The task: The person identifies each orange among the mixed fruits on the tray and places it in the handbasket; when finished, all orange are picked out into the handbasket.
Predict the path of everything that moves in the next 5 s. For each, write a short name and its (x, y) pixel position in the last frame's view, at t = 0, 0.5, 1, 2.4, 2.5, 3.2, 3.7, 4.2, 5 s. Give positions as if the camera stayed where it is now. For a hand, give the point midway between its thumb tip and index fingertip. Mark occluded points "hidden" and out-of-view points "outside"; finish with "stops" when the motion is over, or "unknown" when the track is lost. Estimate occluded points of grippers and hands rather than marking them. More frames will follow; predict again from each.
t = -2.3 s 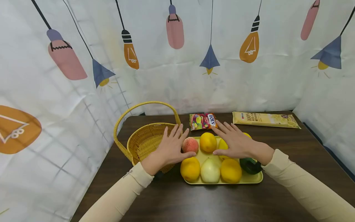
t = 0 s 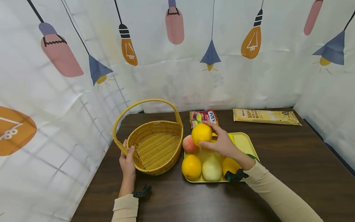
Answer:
orange: (202, 134) (175, 143) (160, 144) (144, 146) stops
right hand: (196, 132) (167, 142) (151, 143) (136, 146) (137, 146) (144, 142) (164, 146) (178, 157) (179, 164)

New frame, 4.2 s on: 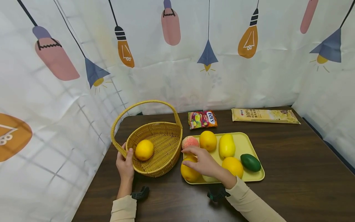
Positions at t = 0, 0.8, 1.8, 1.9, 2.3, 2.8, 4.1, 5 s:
orange: (190, 170) (191, 170) (192, 170) (191, 170) (189, 164) (175, 156) (152, 160) (151, 161)
right hand: (176, 159) (177, 165) (182, 171) (181, 171) (179, 165) (166, 157) (142, 161) (143, 159)

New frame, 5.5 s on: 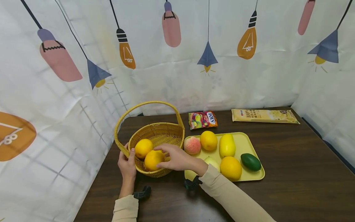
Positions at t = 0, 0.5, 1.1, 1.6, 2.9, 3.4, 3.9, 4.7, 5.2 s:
orange: (231, 168) (231, 168) (231, 168) (231, 168) (231, 168) (231, 156) (209, 141) (171, 140) (164, 136)
right hand: (148, 160) (170, 155) (209, 156) (229, 155) (223, 169) (224, 157) (202, 143) (163, 139) (156, 135)

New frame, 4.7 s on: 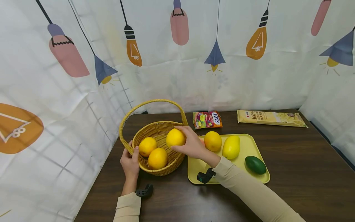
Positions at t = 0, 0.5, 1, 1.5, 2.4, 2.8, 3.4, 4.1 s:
orange: (176, 139) (168, 136) (165, 135) (163, 137) stops
right hand: (167, 138) (160, 133) (158, 132) (157, 135) (159, 139) (163, 140) (180, 139) (205, 129)

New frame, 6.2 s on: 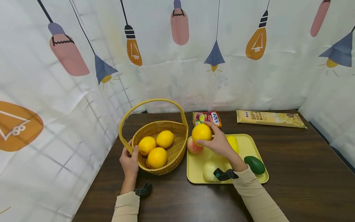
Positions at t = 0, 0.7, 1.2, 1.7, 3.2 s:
orange: (201, 134) (178, 139) (173, 142) (172, 143) (175, 143)
right hand: (195, 131) (171, 137) (164, 140) (164, 143) (190, 134)

